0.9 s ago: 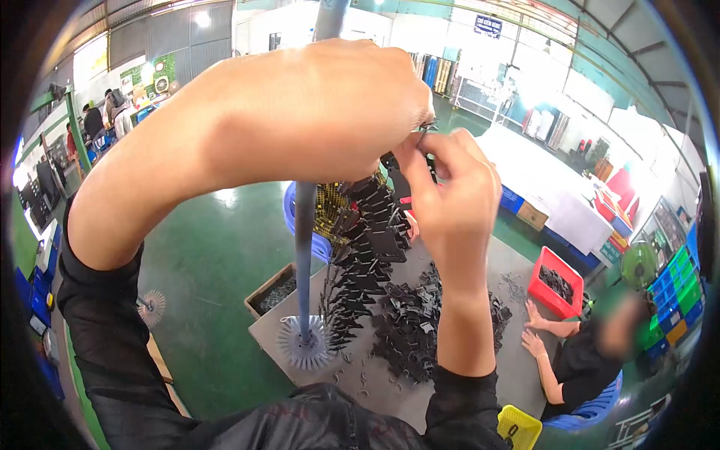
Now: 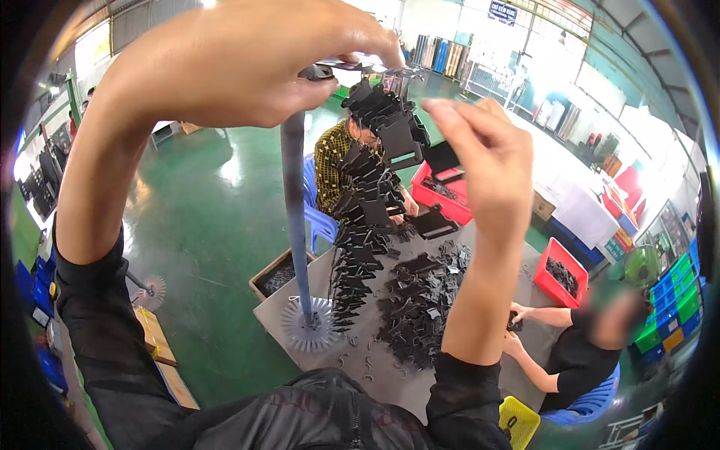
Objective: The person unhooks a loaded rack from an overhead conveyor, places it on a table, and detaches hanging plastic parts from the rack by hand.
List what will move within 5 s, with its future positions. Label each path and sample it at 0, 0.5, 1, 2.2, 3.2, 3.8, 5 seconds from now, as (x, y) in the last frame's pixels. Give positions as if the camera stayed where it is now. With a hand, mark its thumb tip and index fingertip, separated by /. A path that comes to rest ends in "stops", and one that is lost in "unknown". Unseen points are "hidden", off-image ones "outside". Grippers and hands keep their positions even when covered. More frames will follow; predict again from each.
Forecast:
metal pole rack with spoked discs: (294, 186) (309, 193) (307, 210) (303, 184) (284, 177) (312, 215) (280, 181)
string of black plastic parts: (429, 225) (422, 233) (491, 289) hidden hidden hidden hidden
string of black plastic parts: hidden hidden hidden (387, 229) (384, 212) (431, 256) hidden
left hand: (329, 80)/(411, 61) (341, 77)/(365, 72) (280, 65)/(319, 57) (367, 82)/(415, 80) (343, 96)/(383, 69) (325, 91)/(353, 57) (352, 109)/(369, 87)
right hand: (439, 111)/(436, 112) (479, 133)/(462, 136) (563, 205)/(558, 207) (430, 106)/(412, 126) (388, 96)/(386, 102) (502, 149)/(495, 156) (394, 99)/(378, 116)

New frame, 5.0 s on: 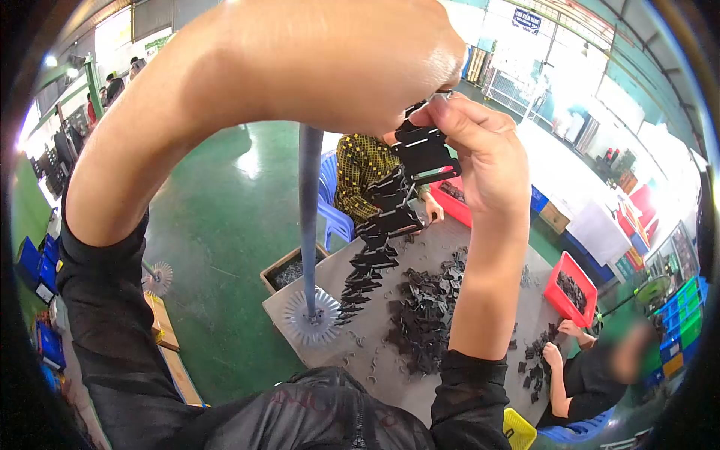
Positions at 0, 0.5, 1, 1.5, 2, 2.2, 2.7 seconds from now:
metal pole rack with spoked discs: (309, 180) (298, 176) (281, 168) (303, 171) (303, 179) (302, 172) (300, 172)
string of black plastic parts: (396, 222) (391, 228) (417, 242) (428, 222) (436, 250) (456, 267) hidden
left hand: (395, 108)/(411, 87) (367, 109)/(389, 88) (351, 76)/(385, 70) (362, 89)/(401, 75) (348, 68)/(378, 65) (344, 64)/(406, 61) (358, 74)/(379, 65)
right hand: (432, 102)/(412, 118) (457, 110)/(428, 128) (494, 144)/(473, 162) (434, 110)/(438, 107) (515, 151)/(500, 153) (548, 176)/(539, 179) (533, 195)/(541, 190)

